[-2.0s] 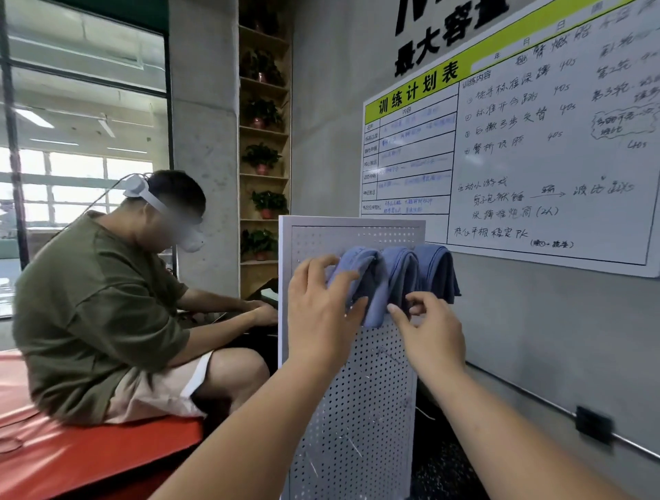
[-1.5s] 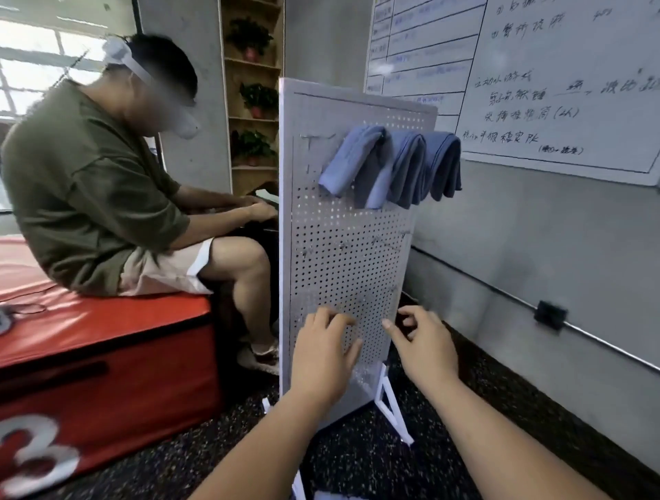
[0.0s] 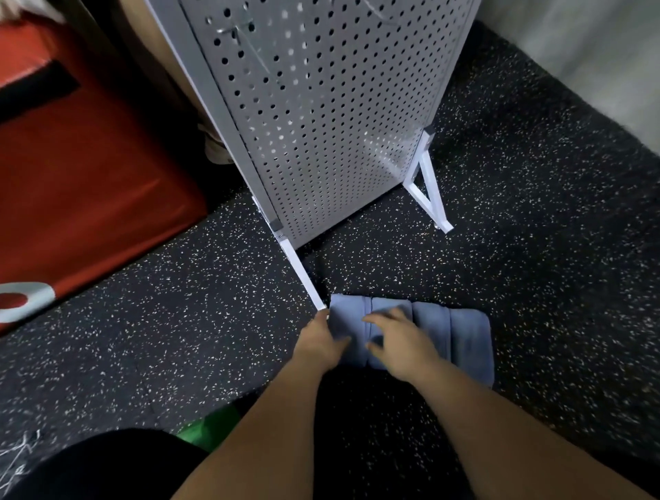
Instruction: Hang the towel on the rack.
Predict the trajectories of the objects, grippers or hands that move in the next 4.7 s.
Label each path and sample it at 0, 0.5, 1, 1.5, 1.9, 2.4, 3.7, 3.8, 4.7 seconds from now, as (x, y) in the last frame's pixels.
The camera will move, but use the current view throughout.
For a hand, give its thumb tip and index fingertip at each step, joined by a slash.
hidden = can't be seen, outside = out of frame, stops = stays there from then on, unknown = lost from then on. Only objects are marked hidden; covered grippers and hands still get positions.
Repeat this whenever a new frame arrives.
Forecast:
folded blue towel: (349, 326) (350, 329) (348, 323) (350, 312) (360, 295) (349, 81) hidden hidden hidden
left hand: (348, 338)/(327, 312) (338, 314)/(343, 324) (332, 308)/(335, 314) (333, 297)/(333, 300) (336, 283)/(338, 281) unknown
right hand: (367, 341)/(363, 314) (362, 342)/(360, 312) (358, 315)/(358, 322) (342, 321)/(359, 316) (362, 302)/(363, 265) unknown

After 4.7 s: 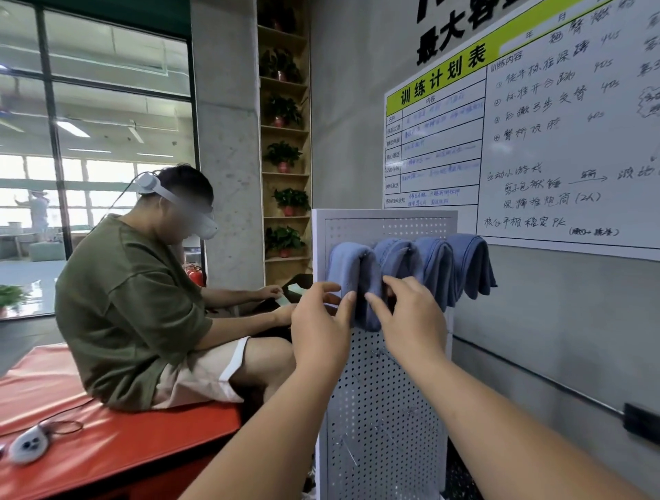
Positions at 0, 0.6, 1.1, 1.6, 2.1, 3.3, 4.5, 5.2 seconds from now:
folded blue towel: outside outside outside outside outside outside (468, 495) (494, 340)
left hand: (351, 291)/(340, 288) (380, 491)/(369, 482) outside outside outside outside (457, 482)/(451, 464) (473, 337)/(475, 335)
right hand: (370, 292)/(384, 283) (417, 482)/(425, 461) outside outside outside outside (480, 496)/(474, 480) (515, 344)/(510, 339)

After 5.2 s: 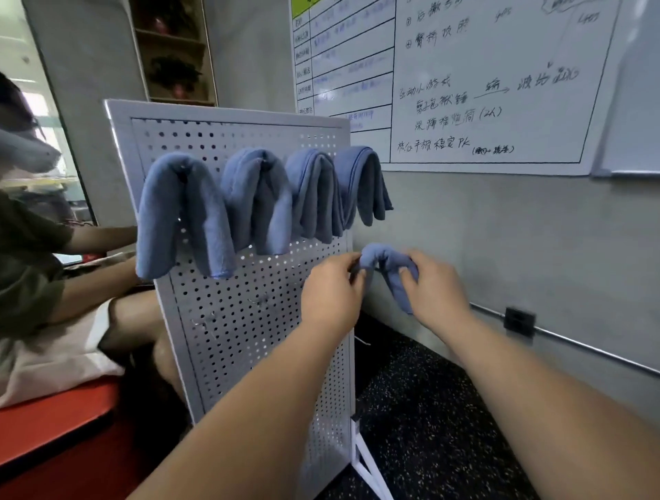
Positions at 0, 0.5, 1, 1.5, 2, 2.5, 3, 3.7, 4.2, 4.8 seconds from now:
folded blue towel: (387, 268) (368, 281) (360, 286) (363, 280) stops
left hand: (360, 268)/(363, 265) (355, 271)/(352, 259) (364, 280)/(354, 286) (360, 296)/(355, 288) (349, 375)/(340, 350) outside outside outside outside outside
right hand: (406, 270)/(402, 265) (385, 275)/(382, 272) (380, 285)/(377, 289) (383, 309)/(384, 293) (390, 421)/(395, 392) outside outside outside outside outside

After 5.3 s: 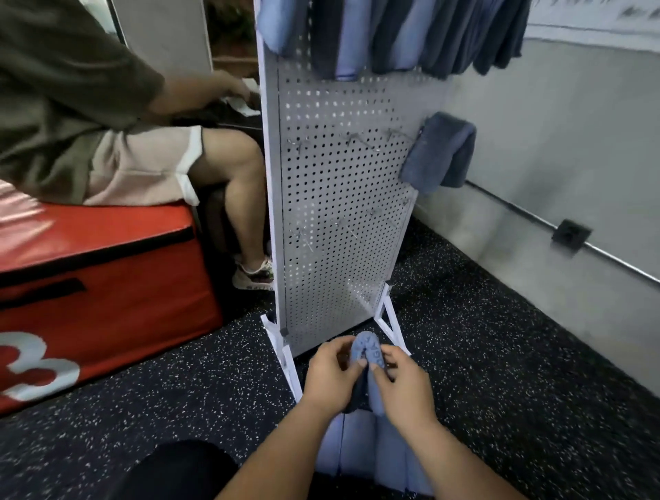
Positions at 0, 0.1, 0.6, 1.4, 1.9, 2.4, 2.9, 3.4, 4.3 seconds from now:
folded blue towel: (367, 366) (366, 355) (400, 272) (426, 152) (408, 164) (395, 173) (401, 169) stops
left hand: (364, 360)/(362, 342) (361, 353)/(360, 334) (397, 259)/(400, 245) (431, 122)/(434, 107) (417, 131)/(411, 119) (415, 155)/(399, 162) (420, 166)/(416, 154) (406, 311)/(403, 301) (390, 434)/(385, 422)
right hand: (373, 367)/(373, 350) (372, 358)/(373, 340) (411, 268)/(414, 256) (465, 132)/(464, 114) (443, 146)/(441, 133) (425, 165)/(424, 160) (432, 193)/(443, 170) (417, 323)/(424, 303) (422, 443)/(429, 423)

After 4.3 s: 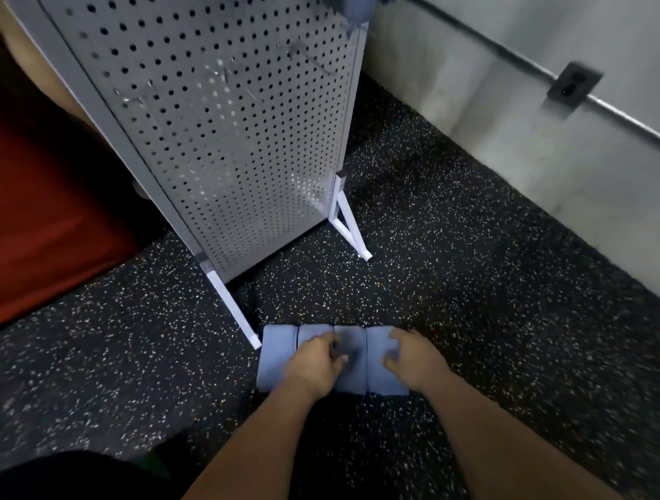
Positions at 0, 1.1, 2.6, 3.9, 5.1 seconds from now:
folded blue towel: (383, 360) (384, 358) (297, 251) outside outside
left hand: (346, 355)/(341, 341) (371, 359)/(368, 330) (268, 242)/(260, 228) outside outside
right hand: (383, 356)/(391, 332) (393, 358)/(391, 353) (284, 252)/(292, 243) outside outside

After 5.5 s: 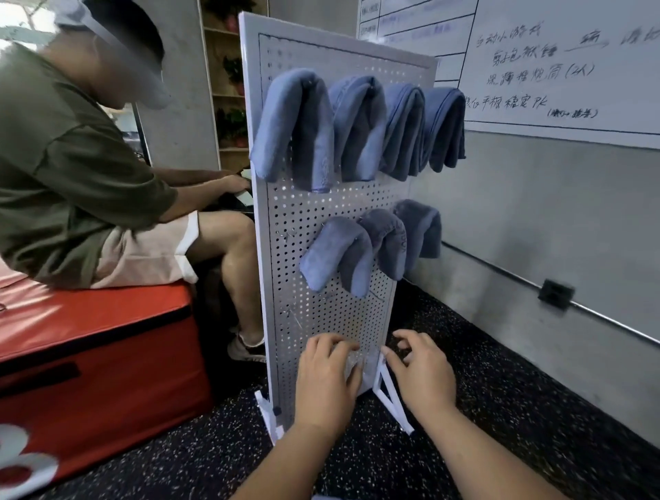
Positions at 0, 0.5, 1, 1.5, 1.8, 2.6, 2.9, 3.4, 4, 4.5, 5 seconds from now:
folded blue towel: outside outside outside outside outside outside outside (350, 453) (305, 413) (297, 333) (302, 252)
left hand: (361, 362)/(356, 348) (354, 461)/(347, 444) outside outside outside outside/(399, 494) outside/(392, 489) (346, 443)/(336, 445) (303, 391)/(298, 384) (289, 318)/(290, 309) (287, 238)/(287, 226)
right hand: (383, 347)/(393, 334) (391, 463)/(400, 446) outside/(423, 497) outside outside outside outside/(411, 478) (362, 444)/(363, 434) (321, 393)/(325, 380) (320, 328)/(322, 315) (335, 248)/(331, 234)

